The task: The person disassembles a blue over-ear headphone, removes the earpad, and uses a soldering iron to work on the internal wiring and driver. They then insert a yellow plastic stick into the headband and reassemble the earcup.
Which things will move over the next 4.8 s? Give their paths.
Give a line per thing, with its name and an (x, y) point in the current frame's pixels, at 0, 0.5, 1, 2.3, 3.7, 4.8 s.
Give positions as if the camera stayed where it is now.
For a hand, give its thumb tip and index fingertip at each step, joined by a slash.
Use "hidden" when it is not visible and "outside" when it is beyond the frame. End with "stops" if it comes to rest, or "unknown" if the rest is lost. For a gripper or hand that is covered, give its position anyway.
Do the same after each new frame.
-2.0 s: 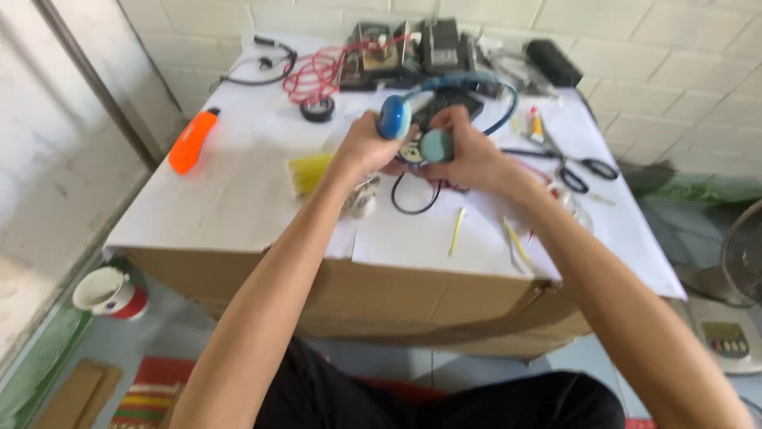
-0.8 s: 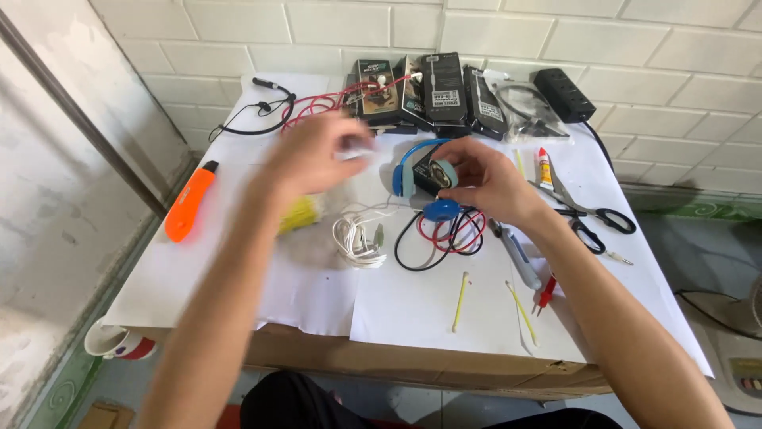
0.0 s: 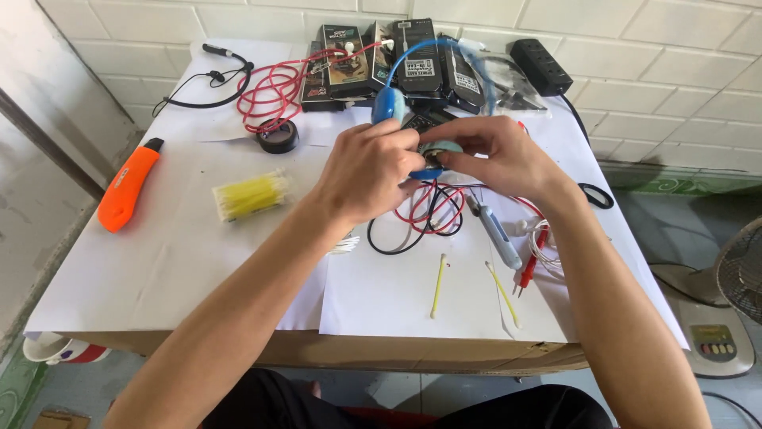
blue over-ear headphones: (431, 107) (405, 65) (424, 65) (402, 169) (390, 152) (405, 141)
light blue earpad with speaker driver: (442, 153) (458, 113) (464, 155) (401, 227) (404, 220) (407, 219)
small clear plastic tube: hidden (467, 177) (467, 177) (467, 177) (453, 152) (439, 147)
left hand: (413, 179)/(415, 171) (409, 135)/(405, 144) (455, 167)/(447, 126) (391, 184)/(386, 175) (400, 175)/(402, 172) (396, 151)/(402, 171)
right hand: (442, 162)/(426, 138) (471, 119)/(485, 71) (464, 110)/(454, 121) (499, 157)/(502, 150) (462, 151)/(429, 132) (449, 155)/(427, 134)

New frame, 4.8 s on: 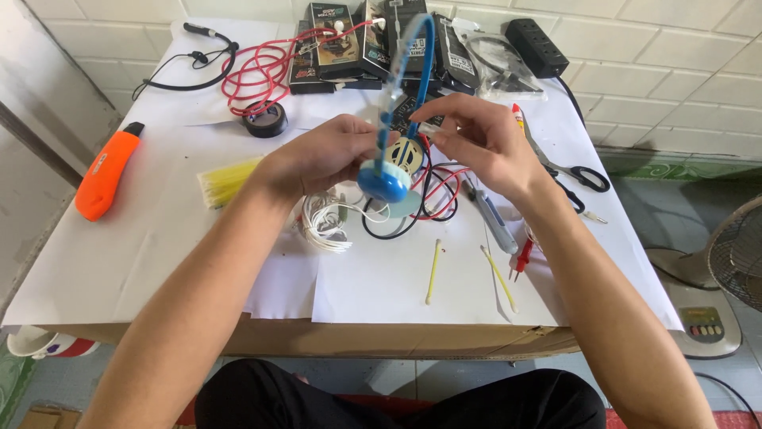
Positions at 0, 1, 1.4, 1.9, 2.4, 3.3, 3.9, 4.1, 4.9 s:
right hand: (444, 138)/(422, 116) (456, 118)/(420, 102) (439, 139)/(411, 121) (426, 147)/(400, 136) (426, 149)/(398, 142) (435, 145)/(408, 133) (434, 145)/(410, 138) (437, 145)/(414, 136) (426, 142)/(404, 138)

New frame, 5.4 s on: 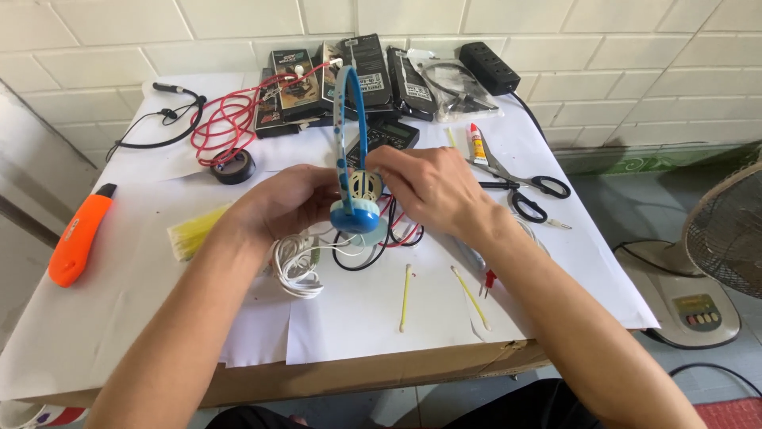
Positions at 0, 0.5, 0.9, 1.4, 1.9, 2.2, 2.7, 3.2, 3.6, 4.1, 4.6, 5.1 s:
blue over-ear headphones: (352, 155) (346, 160) (330, 168) (343, 151) (349, 133) (338, 132) (340, 140) (343, 140) (345, 145) (351, 168) (347, 169) (350, 176)
light blue earpad with speaker driver: (371, 234) (372, 233) (369, 237) (368, 228) (371, 205) (366, 205) (383, 199) (393, 210) (377, 243) (376, 262) (370, 265) (373, 269)
small clear plastic tube: hidden (390, 145) (435, 103) (403, 167) (399, 166) (398, 178) (404, 176) (394, 181) (404, 215) (422, 220) (460, 134) (440, 164)
left hand: (346, 168)/(352, 186) (345, 166)/(351, 182) (350, 174)/(365, 189) (336, 167)/(344, 179) (334, 149)/(347, 161) (333, 149)/(347, 162) (328, 146)/(344, 157) (335, 151)/(351, 163) (353, 165)/(358, 182) (354, 185)/(358, 203) (353, 195)/(356, 202) (359, 197)/(370, 215)
right hand: (389, 166)/(374, 166) (400, 153)/(377, 129) (435, 111)/(434, 102) (375, 190)/(389, 192) (374, 169)/(381, 181) (376, 199)/(383, 197) (387, 201)/(393, 198) (390, 203)/(385, 207) (394, 248)/(385, 231) (425, 255)/(402, 241) (464, 149)/(466, 125) (438, 177)/(438, 159)

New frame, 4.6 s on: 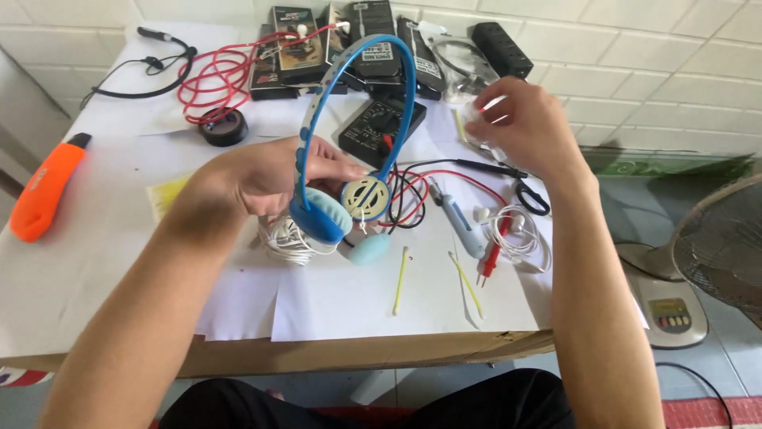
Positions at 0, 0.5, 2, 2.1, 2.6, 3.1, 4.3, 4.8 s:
small clear plastic tube: (474, 117) (449, 147) (464, 162) (464, 162) (464, 162) (464, 162) hidden hidden
grey-blue pen soldering iron: (461, 225) (461, 225) (523, 91) (502, 111) (462, 130) (462, 144) (450, 184) (448, 192)
left hand: (358, 171)/(358, 180) (364, 175)/(373, 195) (362, 177)/(363, 181) (360, 176)/(364, 180) (361, 180)/(369, 186) (362, 180)/(372, 187) (366, 177)/(372, 193) (368, 177)/(378, 191)
right hand: (477, 133)/(481, 107) (446, 161)/(447, 142) (538, 55)/(525, 80) (502, 77)/(499, 100) (457, 104)/(464, 126) (455, 117)/(463, 136) (426, 165)/(442, 173) (426, 181)/(439, 185)

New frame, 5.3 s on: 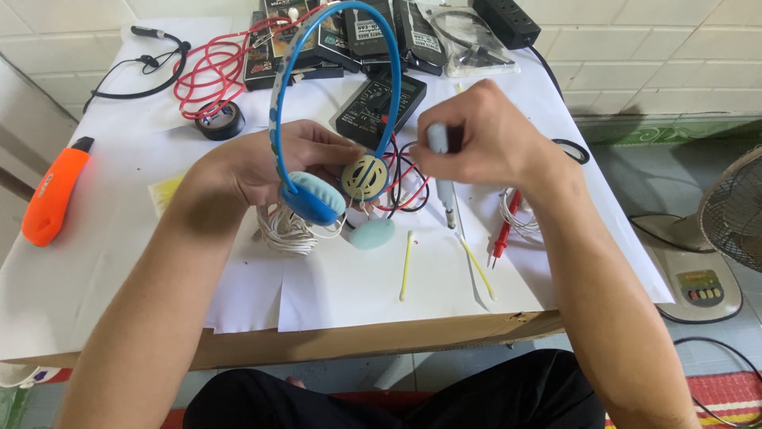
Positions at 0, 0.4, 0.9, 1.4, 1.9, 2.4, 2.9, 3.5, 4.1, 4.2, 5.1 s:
blue over-ear headphones: (335, 119) (348, 124) (355, 116) (350, 109) (342, 100) (341, 103) (337, 101) (341, 102) (341, 100) (342, 100) (337, 105)
light blue earpad with speaker driver: (371, 232) (373, 233) (372, 228) (371, 223) stops
grey-blue pen soldering iron: (443, 167) (452, 93) (437, 109) (433, 101) (442, 112) (418, 118) (405, 125) (409, 134) (403, 126) (403, 130) (409, 117)
left hand: (359, 156)/(370, 170) (353, 152)/(360, 163) (343, 151)/(358, 158) (345, 141)/(352, 149) (340, 133)/(347, 150) (344, 133)/(352, 147) (342, 136)/(352, 152) (336, 145)/(353, 150) (342, 158)/(351, 156) (343, 159)/(351, 154) (345, 142)/(355, 158)
right hand: (423, 156)/(436, 162) (441, 80)/(456, 80) (426, 88)/(435, 97) (435, 74)/(439, 87) (436, 88)/(438, 104) (415, 92)/(423, 107) (403, 104)/(412, 114) (410, 106)/(412, 132) (400, 107)/(408, 115) (399, 107)/(412, 124) (417, 80)/(429, 108)

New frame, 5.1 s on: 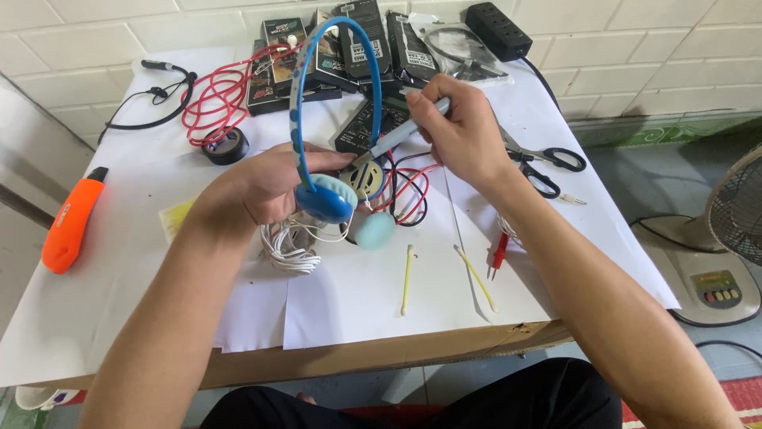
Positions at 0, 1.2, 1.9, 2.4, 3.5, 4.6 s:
blue over-ear headphones: (336, 123) (327, 118) (333, 128) (343, 132) (330, 127) (404, 164)
grey-blue pen soldering iron: (405, 131) (413, 123) (428, 119) (410, 145) (448, 119) (426, 124)
left hand: (345, 158)/(356, 172) (340, 148)/(353, 163) (343, 148)/(353, 169) (348, 153)/(345, 181) (343, 144)/(346, 172) (346, 121)/(335, 46)
right hand: (410, 96)/(424, 122) (424, 89)/(426, 112) (432, 87)/(446, 101) (400, 130)/(422, 137) (423, 93)/(440, 120) (393, 132)/(405, 138)

